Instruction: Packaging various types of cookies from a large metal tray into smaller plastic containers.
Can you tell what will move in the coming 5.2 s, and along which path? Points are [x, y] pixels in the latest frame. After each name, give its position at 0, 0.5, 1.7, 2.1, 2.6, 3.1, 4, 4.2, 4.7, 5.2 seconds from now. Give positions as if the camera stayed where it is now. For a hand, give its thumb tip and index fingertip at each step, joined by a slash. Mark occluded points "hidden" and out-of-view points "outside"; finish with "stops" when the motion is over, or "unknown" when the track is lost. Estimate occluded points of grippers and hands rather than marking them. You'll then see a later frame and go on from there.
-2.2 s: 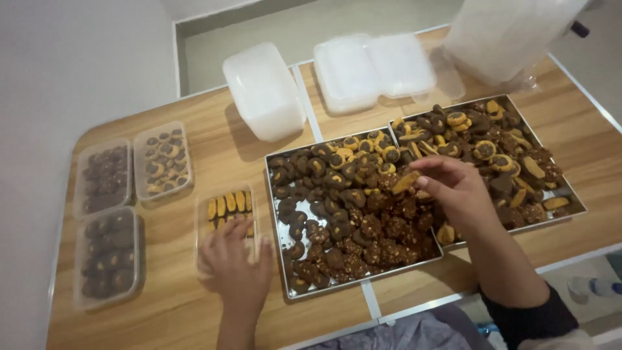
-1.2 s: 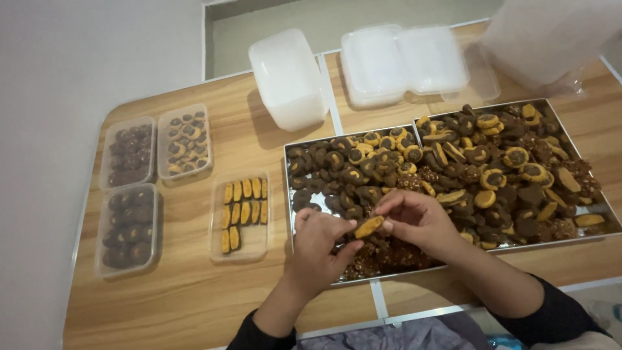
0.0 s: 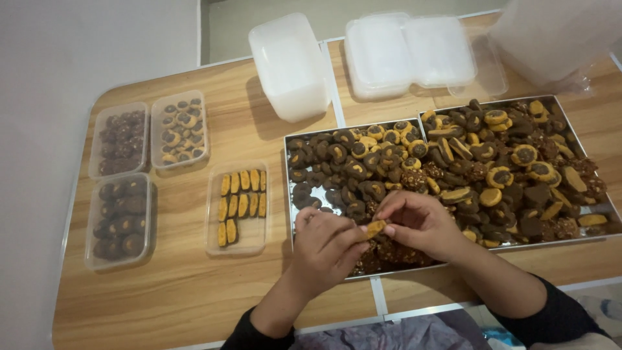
oblong yellow chocolate-backed cookie: [374, 228] [367, 233] [351, 237] stops
oblong yellow chocolate-backed cookie: hidden hidden hidden [436, 157] [394, 206] [377, 241] [335, 221] [274, 215] [239, 231] [239, 232]
left hand: [367, 240]/[364, 233] [363, 241]/[362, 225] [354, 244]/[354, 229] [355, 244]/[353, 231] [354, 241]/[352, 235] [373, 251]/[369, 240] [336, 231]/[330, 224] [276, 222]/[269, 222] [240, 239]/[240, 234] [243, 234]/[208, 209]
right hand: [384, 228]/[381, 220] [378, 238]/[376, 225] [461, 149]/[466, 126] [445, 161]/[439, 147] [407, 205]/[396, 194] [387, 234]/[382, 230] [403, 212]/[394, 204] [402, 211]/[395, 205] [406, 205]/[398, 202] [413, 204]/[405, 200]

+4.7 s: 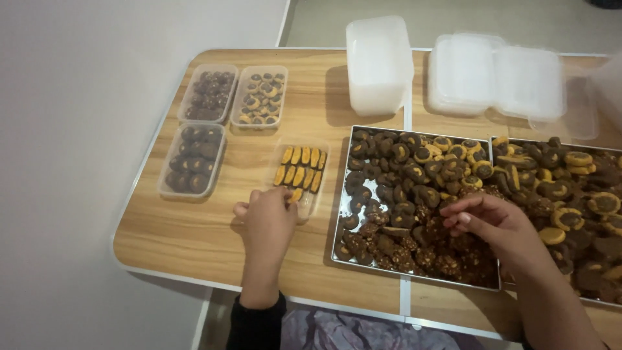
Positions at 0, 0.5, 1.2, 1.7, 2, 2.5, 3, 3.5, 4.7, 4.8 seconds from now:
left hand: [292, 203]/[292, 200] [294, 201]/[271, 170] [299, 197]/[277, 160] [298, 199]/[278, 159] [264, 179]/[266, 176] [271, 199]/[275, 200] [276, 205]/[285, 194] [271, 216]/[278, 219] [282, 193]/[279, 197] [286, 193]/[280, 196]
right hand: [460, 217]/[451, 212] [466, 218]/[459, 213] [468, 216]/[461, 213] [469, 216]/[462, 211] [473, 216]/[465, 211] [476, 212]/[467, 209] [480, 212]/[472, 208] stops

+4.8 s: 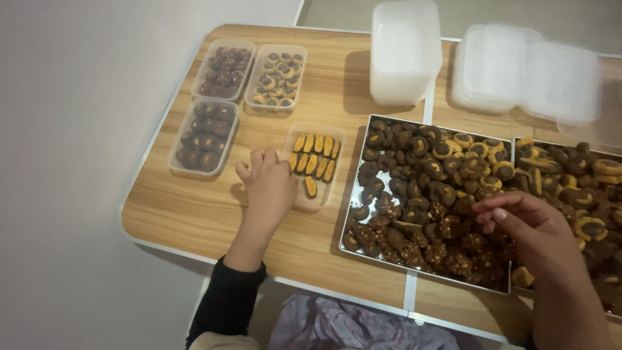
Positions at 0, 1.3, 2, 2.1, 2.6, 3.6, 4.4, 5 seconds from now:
clear plastic container of oblong yellow cookies: [312, 167] [312, 167] [310, 167] [307, 166] [299, 168] stops
left hand: [294, 177]/[288, 180] [275, 188]/[285, 188] [280, 176]/[279, 168] [278, 172]/[281, 171] [262, 168]/[268, 167] [252, 180]/[266, 177] [290, 190]/[272, 176] [283, 188]/[272, 171]

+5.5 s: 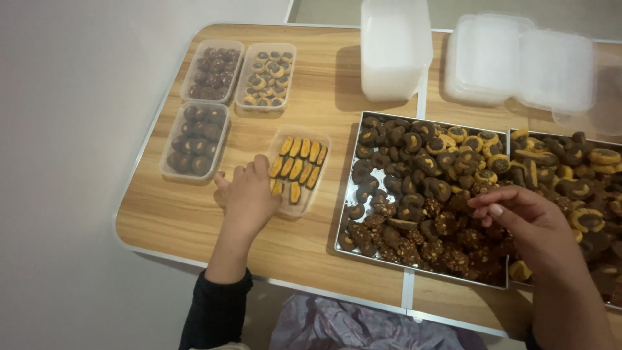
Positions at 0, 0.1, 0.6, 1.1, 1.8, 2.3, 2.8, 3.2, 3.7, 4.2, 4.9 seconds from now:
left hand: [274, 197]/[266, 175] [280, 196]/[266, 174] [297, 192]/[284, 194] [291, 195]/[279, 195] [266, 186]/[263, 199] [278, 191]/[268, 207] [273, 198]/[269, 199] [287, 194]/[278, 191] [269, 195]/[265, 203] [266, 199]/[268, 193] [289, 209]/[286, 201]
right hand: [492, 206]/[480, 202] [491, 206]/[481, 203] [492, 206]/[483, 201] [493, 206]/[483, 203] [492, 206]/[482, 202] [494, 205]/[484, 201] [494, 205]/[484, 201] [494, 205]/[484, 201] [495, 205]/[484, 201] [494, 204]/[484, 201] outside

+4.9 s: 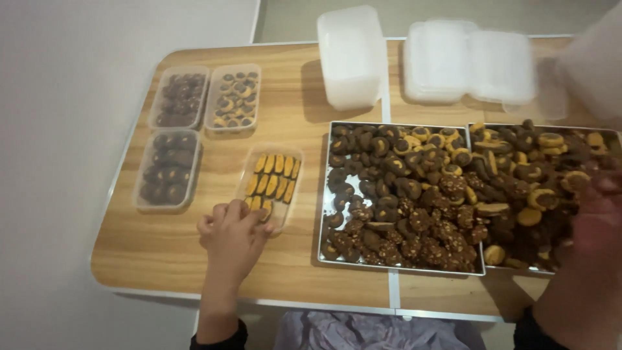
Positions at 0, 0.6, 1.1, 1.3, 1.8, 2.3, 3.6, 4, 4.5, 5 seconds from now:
oblong yellow chocolate-backed cookie: [491, 208] [491, 208] [491, 208] [491, 208] [487, 207] [427, 205] [261, 208] [273, 206] [278, 209] [272, 206]
left hand: [270, 225]/[266, 217] [338, 218]/[337, 189] [381, 231]/[384, 210] [392, 226]/[397, 208] [373, 208]/[377, 202] [375, 219]/[384, 205] [265, 215]/[260, 208] [276, 212]/[273, 213] [286, 212]/[261, 185] [284, 208]/[254, 175]
right hand: outside [548, 219]/[555, 202] [494, 218]/[499, 200] [489, 218]/[494, 199] [486, 218]/[487, 206] [435, 209]/[437, 194] [419, 204]/[413, 186] [420, 202]/[412, 188] stops

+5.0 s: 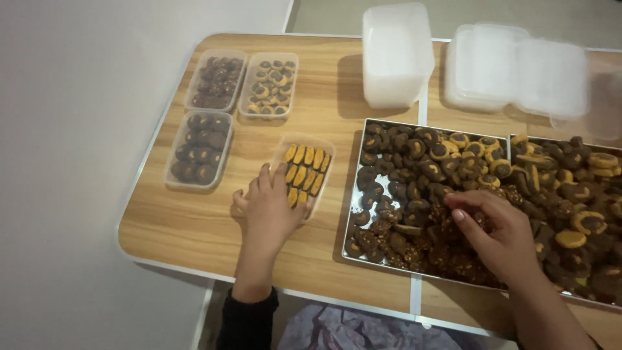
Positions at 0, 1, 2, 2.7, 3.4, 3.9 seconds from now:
oblong yellow chocolate-backed cookie: [302, 198] [328, 190] stops
left hand: [309, 202]/[283, 166] [317, 202]/[313, 181] [367, 251]/[371, 238] [340, 246]/[346, 242] [352, 232]/[351, 234] [347, 237]/[348, 238]
right hand: [457, 213]/[449, 202] outside outside outside [563, 167]/[537, 153] [541, 157]/[524, 157]

